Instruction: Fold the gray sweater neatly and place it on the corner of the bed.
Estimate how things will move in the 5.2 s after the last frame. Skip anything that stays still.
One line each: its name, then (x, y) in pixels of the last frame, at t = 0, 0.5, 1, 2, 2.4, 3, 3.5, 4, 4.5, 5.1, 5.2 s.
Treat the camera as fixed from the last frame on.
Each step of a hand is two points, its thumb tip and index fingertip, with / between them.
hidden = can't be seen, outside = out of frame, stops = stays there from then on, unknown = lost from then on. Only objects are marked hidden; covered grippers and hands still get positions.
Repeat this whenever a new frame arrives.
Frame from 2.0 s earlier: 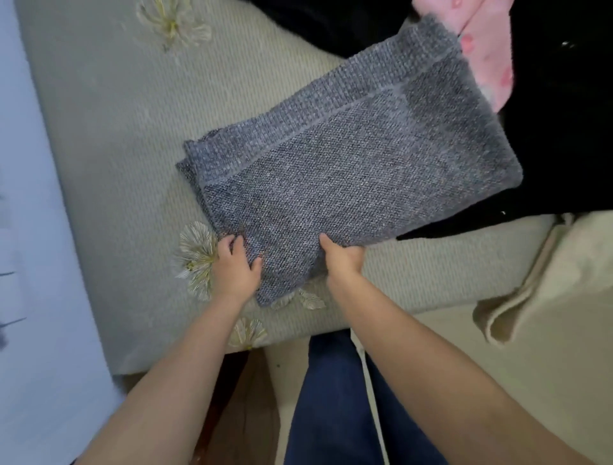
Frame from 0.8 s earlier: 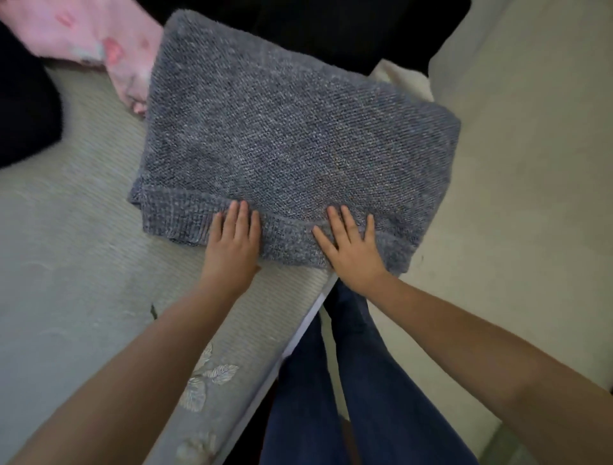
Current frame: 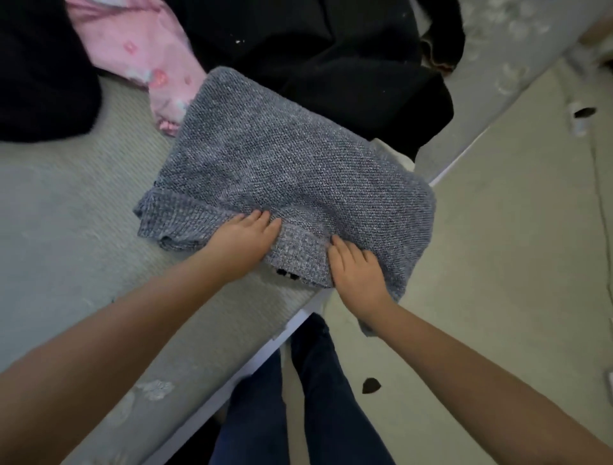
gray knit sweater: (292, 182) (381, 161) outside outside outside outside outside outside outside outside outside
left hand: (257, 236)/(284, 205) (293, 178)/(335, 129) outside outside outside outside outside outside outside outside outside
right hand: (338, 280)/(338, 268) (445, 246)/(442, 189) outside outside outside outside outside outside outside outside outside

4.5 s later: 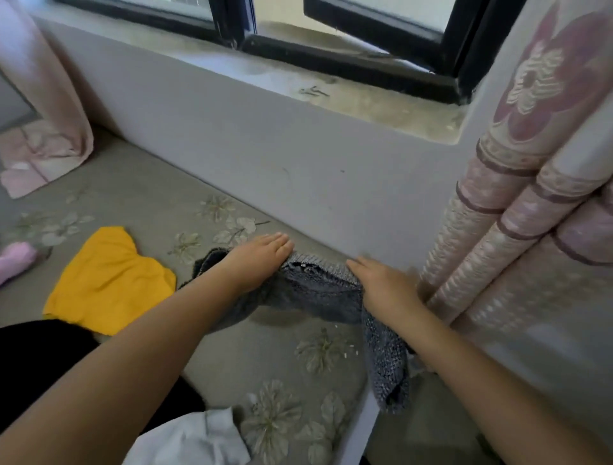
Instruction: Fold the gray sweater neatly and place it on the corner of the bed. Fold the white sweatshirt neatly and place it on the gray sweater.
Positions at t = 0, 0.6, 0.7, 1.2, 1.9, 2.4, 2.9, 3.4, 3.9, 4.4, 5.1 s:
gray knit sweater: (308, 290) (318, 259) (315, 260) (304, 272) (251, 388) stops
white sweatshirt: (187, 443) (187, 443) (187, 443) (187, 443) (187, 443) (187, 443) (187, 443) outside outside outside outside
left hand: (270, 255)/(295, 230) (272, 317)/(277, 296) (277, 315)/(274, 298) (298, 314)/(281, 295) outside outside outside outside outside outside outside
right hand: (376, 284)/(343, 249) (315, 349)/(312, 327) (324, 335)/(323, 320) (323, 324)/(322, 302) outside outside outside outside outside outside outside

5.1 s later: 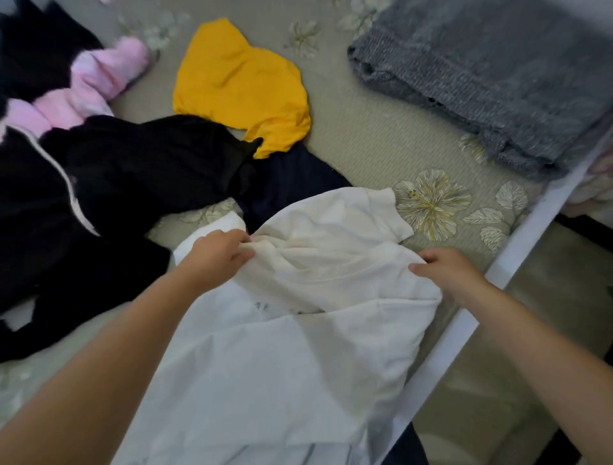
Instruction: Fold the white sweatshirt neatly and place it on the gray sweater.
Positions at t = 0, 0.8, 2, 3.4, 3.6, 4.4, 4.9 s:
white sweatshirt: (287, 336) outside outside hidden hidden outside (83, 388)

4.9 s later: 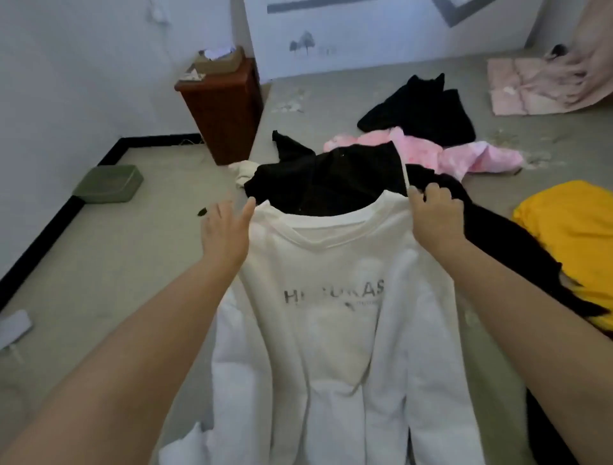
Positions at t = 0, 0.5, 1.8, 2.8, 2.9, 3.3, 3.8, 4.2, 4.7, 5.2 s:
white sweatshirt: (335, 345) (339, 368) (327, 422) (325, 440) (335, 449) outside (331, 442) (324, 440) (332, 446) (338, 437)
left hand: (235, 227)/(248, 197) (312, 444)/(301, 417) outside outside outside outside outside outside (349, 431)/(350, 403) (265, 415)/(267, 413)
right hand: (431, 215)/(422, 195) (394, 435)/(405, 426) outside outside outside outside outside/(309, 456) outside/(302, 453) (406, 440)/(412, 423) (412, 415)/(408, 414)

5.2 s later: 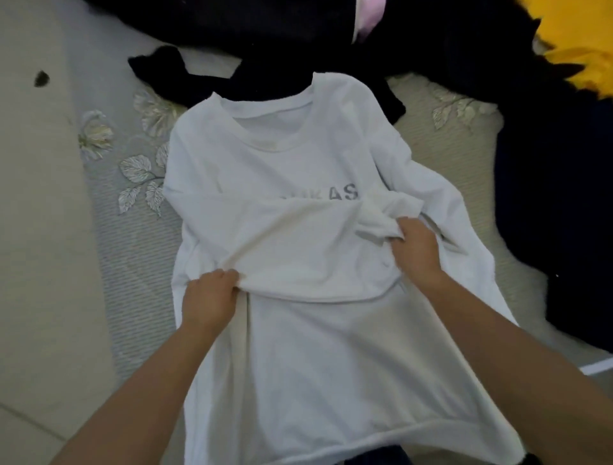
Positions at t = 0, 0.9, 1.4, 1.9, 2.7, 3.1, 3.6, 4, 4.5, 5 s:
white sweatshirt: (316, 278) (315, 277) (286, 243) (285, 243) (221, 269) (215, 262) (208, 256) (237, 243) (285, 248) (302, 257)
left hand: (223, 286)/(226, 283) (212, 206)/(213, 200) (110, 146)/(110, 151) (166, 248)/(151, 253) (129, 273)/(126, 277) (120, 291)/(122, 292) (124, 285)/(128, 290) (129, 284)/(134, 288) (180, 292)/(173, 271) (327, 291)/(310, 260)
right hand: (392, 231)/(387, 232) (397, 207)/(393, 202) (352, 135)/(348, 141) (294, 211)/(300, 200) (86, 182)/(96, 168) (103, 155)/(102, 155) (93, 168)/(93, 159) (188, 253)/(193, 233) (224, 244)/(223, 222) (470, 301)/(486, 295)

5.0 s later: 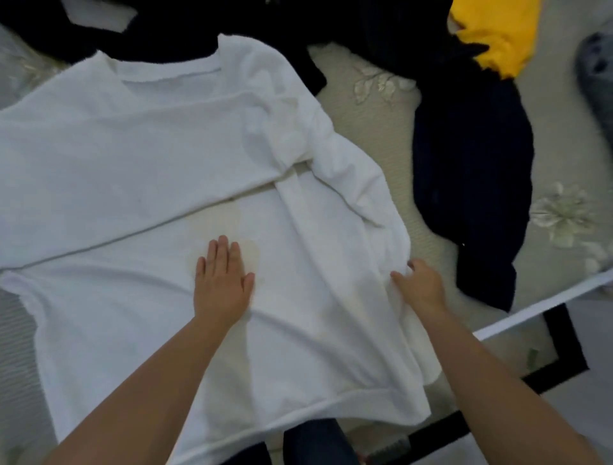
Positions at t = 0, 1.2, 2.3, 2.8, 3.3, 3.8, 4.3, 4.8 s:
white sweatshirt: (220, 235) (207, 247) (210, 234) (208, 235) (213, 244) (217, 216) (214, 222) (215, 230)
left hand: (248, 270)/(230, 238) (113, 199)/(112, 199) (184, 204)/(152, 198) (54, 207)/(58, 213) (123, 190)/(119, 164) (108, 122)/(105, 122) (96, 164)/(88, 164) (77, 190)/(46, 168)
right hand: (390, 272)/(406, 265) (260, 235)/(251, 228) (296, 220)/(288, 206) (316, 218)/(306, 226) (309, 123)/(309, 130) (346, 69)/(346, 64) (282, 152)/(302, 157) (304, 193)/(323, 182)

